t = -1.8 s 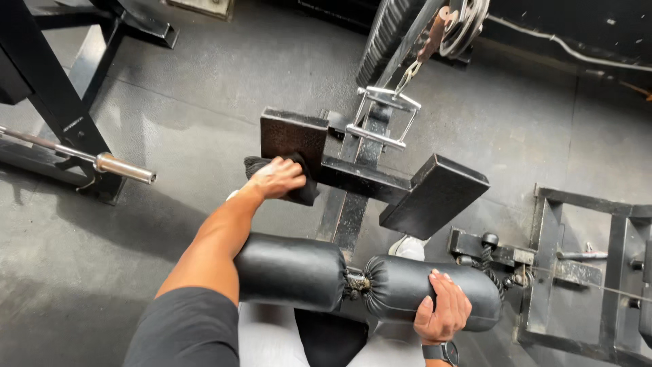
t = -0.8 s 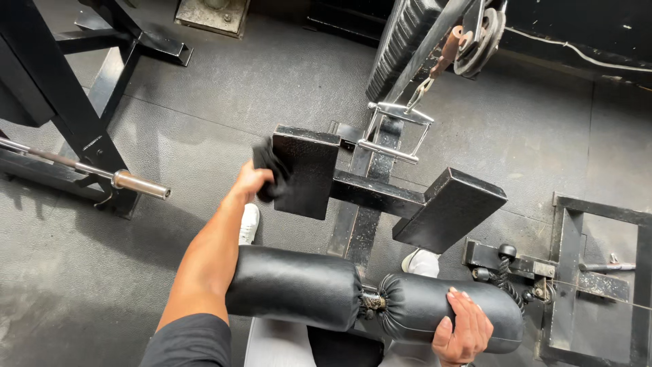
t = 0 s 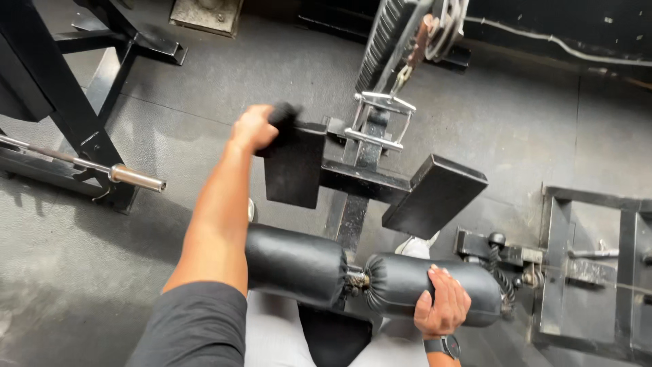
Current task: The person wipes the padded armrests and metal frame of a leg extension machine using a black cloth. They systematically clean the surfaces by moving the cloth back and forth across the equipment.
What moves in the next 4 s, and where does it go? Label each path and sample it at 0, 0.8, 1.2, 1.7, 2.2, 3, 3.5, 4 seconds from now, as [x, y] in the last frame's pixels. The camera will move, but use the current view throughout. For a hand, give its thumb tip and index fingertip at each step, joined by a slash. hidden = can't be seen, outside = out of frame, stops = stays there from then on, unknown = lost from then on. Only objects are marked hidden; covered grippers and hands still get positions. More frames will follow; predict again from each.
black cloth: [279, 122] [270, 198] [261, 163] [309, 128] [267, 157] [271, 188] [308, 154] [323, 196]
left hand: [271, 135]/[278, 116] [279, 213]/[269, 208] [270, 185]/[265, 176] [316, 146]/[319, 132] [277, 170]/[261, 155] [282, 199]/[278, 194] [324, 174]/[300, 157] [330, 201]/[335, 200]

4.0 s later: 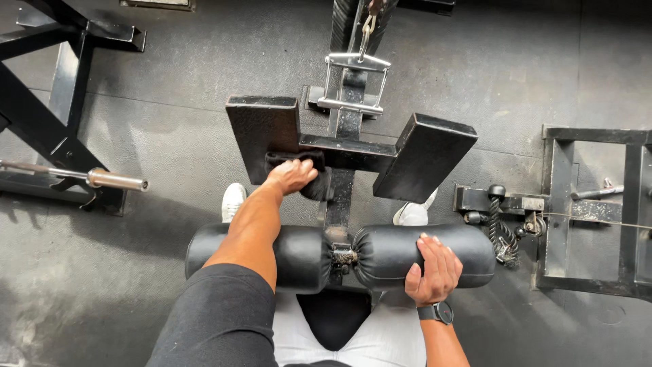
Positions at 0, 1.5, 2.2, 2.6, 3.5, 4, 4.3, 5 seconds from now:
black cloth: [304, 172] [380, 159] [450, 140] [375, 187] [377, 135] [248, 111] [279, 119] [273, 115]
left hand: [312, 176]/[316, 174] [388, 159]/[398, 144] [452, 155]/[477, 146] [381, 213]/[389, 215] [368, 146]/[381, 131] [263, 132]/[264, 90] [297, 132]/[313, 112] [280, 136]/[291, 94]
right hand: [416, 271]/[418, 247] [405, 272]/[410, 246] [403, 268]/[408, 247] [402, 269]/[408, 247] [412, 267]/[414, 248] stops

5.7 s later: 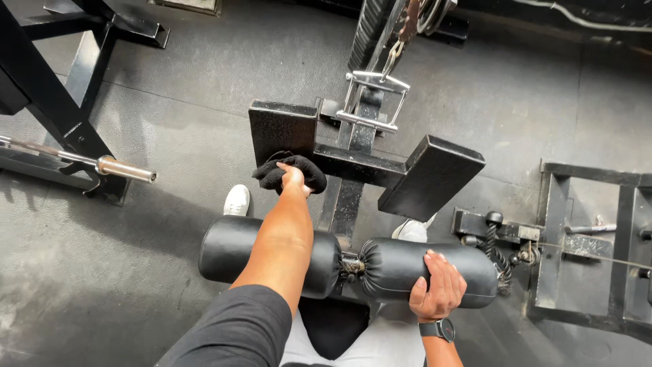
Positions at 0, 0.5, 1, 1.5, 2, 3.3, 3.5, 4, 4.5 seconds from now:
black cloth: [289, 172] [288, 181] [300, 122] [264, 175] [253, 159] [305, 165] [302, 180] [299, 172] [283, 145]
left hand: [274, 167]/[292, 182] [263, 186]/[281, 192] [312, 114]/[261, 120] [247, 174]/[264, 195] [241, 155]/[260, 177] [310, 183]/[328, 179] [307, 202]/[326, 203] [316, 202]/[315, 201] [278, 152]/[287, 137]

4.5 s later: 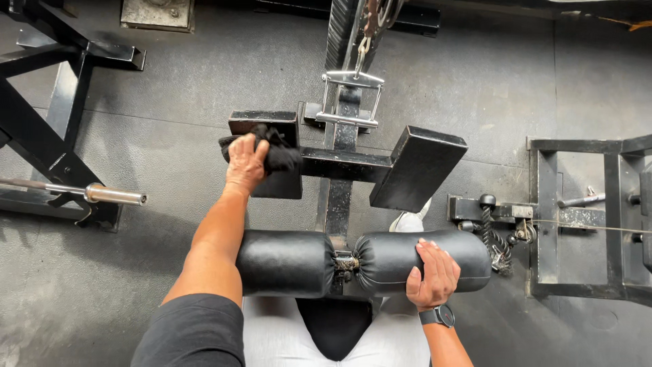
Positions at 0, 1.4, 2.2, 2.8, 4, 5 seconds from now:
black cloth: [267, 150] [337, 165] [386, 192] [267, 162] outside outside
left hand: [262, 157]/[269, 142] [338, 171]/[357, 158] [390, 217]/[403, 219] [238, 190]/[254, 143] outside outside
right hand: [418, 274]/[419, 253] [408, 275]/[411, 254] [409, 272]/[411, 250] [406, 279]/[406, 274] outside outside/[352, 350]

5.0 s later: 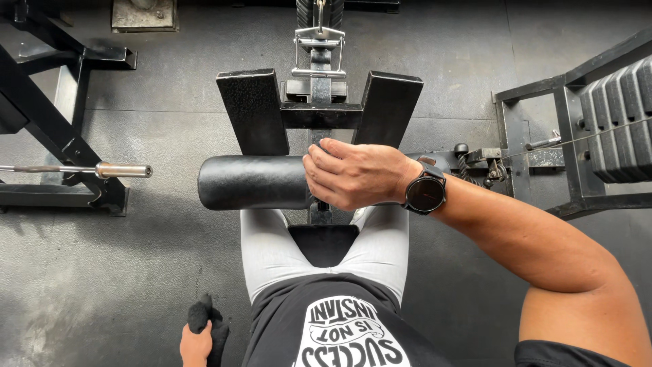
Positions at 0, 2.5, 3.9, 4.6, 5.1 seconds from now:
black cloth: [208, 324] hidden hidden hidden [151, 253]

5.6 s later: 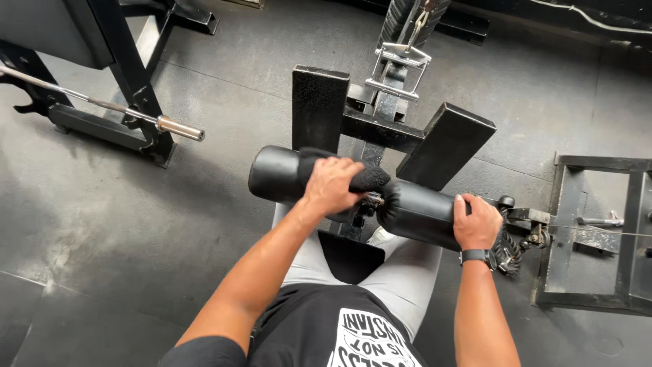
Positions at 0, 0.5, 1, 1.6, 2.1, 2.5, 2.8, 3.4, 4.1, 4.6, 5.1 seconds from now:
black cloth: [344, 173] [346, 185] [337, 193] [307, 185] [332, 175] [284, 156] [297, 166] [273, 136] [329, 153] [318, 145] [334, 154]
left hand: [369, 203]/[362, 174] [347, 219]/[350, 183] [337, 226]/[338, 189] [315, 207]/[308, 178] [339, 200]/[337, 167] [307, 173]/[291, 149] [308, 192]/[306, 158] [299, 155]/[282, 140] [338, 171]/[330, 160] [328, 166]/[320, 154] [345, 175]/[333, 165]
right hand: [457, 196]/[463, 198] [460, 205]/[467, 201] [462, 211]/[469, 204] [353, 190]/[363, 173] [328, 259]/[330, 227] [320, 216]/[357, 170] [325, 214]/[354, 176] [341, 227]/[346, 199] [343, 233]/[346, 203] [336, 212]/[363, 179] [324, 222]/[354, 189]

